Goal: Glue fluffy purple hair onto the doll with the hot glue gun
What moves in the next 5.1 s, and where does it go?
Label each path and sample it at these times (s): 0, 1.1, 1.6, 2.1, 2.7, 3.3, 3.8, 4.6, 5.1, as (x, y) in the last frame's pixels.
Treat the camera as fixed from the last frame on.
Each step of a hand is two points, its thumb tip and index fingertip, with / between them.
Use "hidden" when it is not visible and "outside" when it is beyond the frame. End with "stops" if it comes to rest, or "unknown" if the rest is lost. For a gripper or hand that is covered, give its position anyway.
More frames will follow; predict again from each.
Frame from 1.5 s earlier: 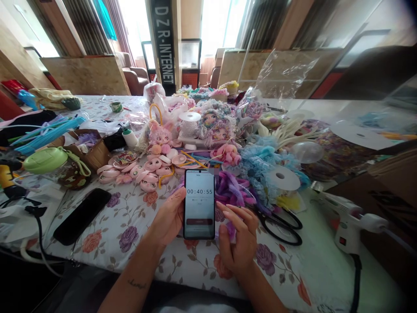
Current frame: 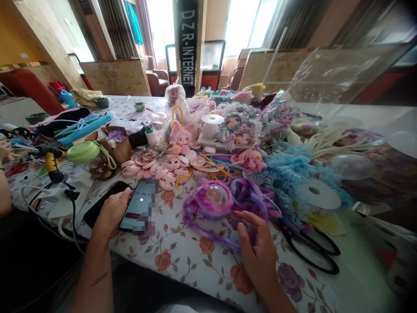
doll with fluffy purple hair: (214, 198) (216, 201) (233, 201) (255, 198) (254, 201) (253, 200) (251, 201) (241, 194) (239, 185)
left hand: (131, 188)/(135, 195) (217, 216)/(201, 175) (223, 208)/(222, 182) (227, 211)/(238, 191) (230, 209)/(228, 184) (239, 198)/(237, 173) (236, 192)/(240, 179) (222, 185)/(228, 177) (222, 189)/(223, 175)
right hand: (242, 223)/(241, 214) (231, 212)/(235, 199) (245, 209)/(250, 191) (230, 209)/(256, 180) (232, 210)/(255, 186) (227, 213)/(249, 188) (227, 216)/(250, 191) (224, 215)/(250, 189) (231, 209)/(222, 205)

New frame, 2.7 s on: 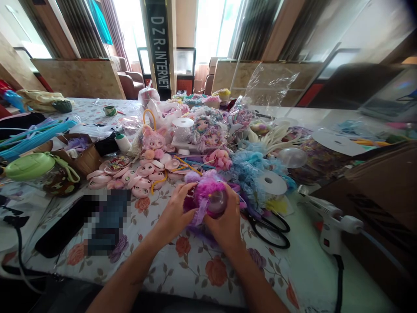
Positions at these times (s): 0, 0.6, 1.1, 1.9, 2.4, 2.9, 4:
doll with fluffy purple hair: (208, 197) (205, 198) (204, 201) (200, 198) (196, 191) (197, 195) (195, 194)
left hand: (201, 207)/(198, 184) (205, 196)/(205, 172) (202, 190)/(207, 178) (189, 185)/(198, 177) (191, 189)/(193, 176) (191, 192)/(193, 177) (192, 187)/(194, 179)
right hand: (203, 208)/(221, 183) (199, 211)/(215, 185) (199, 214)/(215, 187) (195, 214)/(215, 186) (198, 207)/(189, 204) (208, 217)/(196, 213) (204, 205)/(199, 208)

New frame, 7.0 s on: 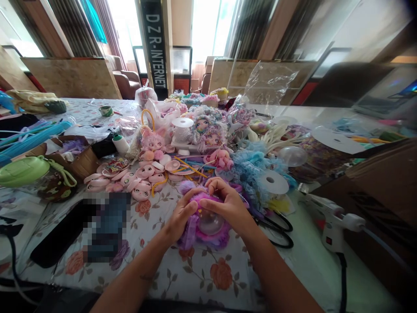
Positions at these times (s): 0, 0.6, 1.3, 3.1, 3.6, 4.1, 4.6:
doll with fluffy purple hair: (207, 217) (207, 216) (202, 216) (188, 201) (193, 206) (196, 206) (194, 201)
white hot glue gun: (334, 218) (334, 218) (334, 218) hidden (252, 247) (233, 211) (230, 205)
left hand: (197, 198)/(206, 192) (201, 197)/(207, 191) (200, 197)/(210, 192) (188, 195)/(191, 187) (191, 196)/(195, 187) (187, 190)/(174, 174) (184, 188)/(190, 184)
right hand: (199, 199)/(212, 196) (216, 184)/(218, 189) (217, 215)/(206, 199) unknown

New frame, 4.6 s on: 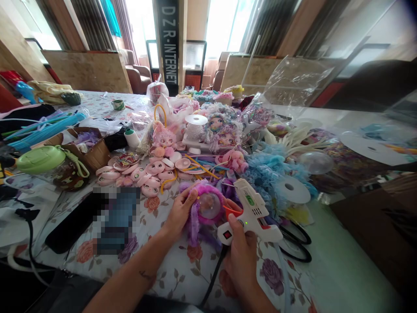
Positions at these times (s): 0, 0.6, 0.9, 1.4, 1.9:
doll with fluffy purple hair: (206, 203) (206, 203) (199, 195) (197, 197) (199, 194)
white hot glue gun: (254, 214) (257, 216) (268, 227) (265, 242) (265, 242)
left hand: (196, 189)/(202, 184) (195, 189)/(200, 181) (192, 187)/(193, 177) (189, 188)/(192, 177) (192, 187)/(191, 173)
right hand: (230, 212)/(222, 210) (234, 215)/(227, 204) (242, 222)/(237, 212) (241, 242)/(233, 232) (242, 240)/(235, 231)

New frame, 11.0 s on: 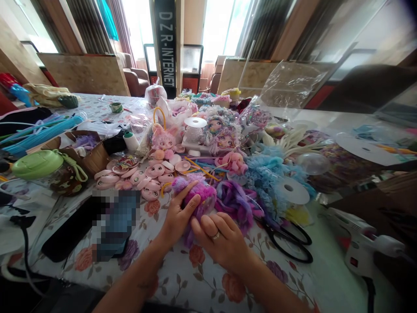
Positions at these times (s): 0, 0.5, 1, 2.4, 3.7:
doll with fluffy purple hair: (200, 198) (202, 201) (203, 202) (205, 207) (205, 211)
left hand: (198, 194)/(198, 181) (202, 199)/(201, 185) (204, 201)/(203, 186) (213, 215)/(208, 192) (208, 212)/(208, 193)
right hand: (200, 225)/(192, 221) (214, 226)/(205, 219) (222, 223)/(213, 219) (217, 207)/(221, 213) (217, 213)/(221, 216)

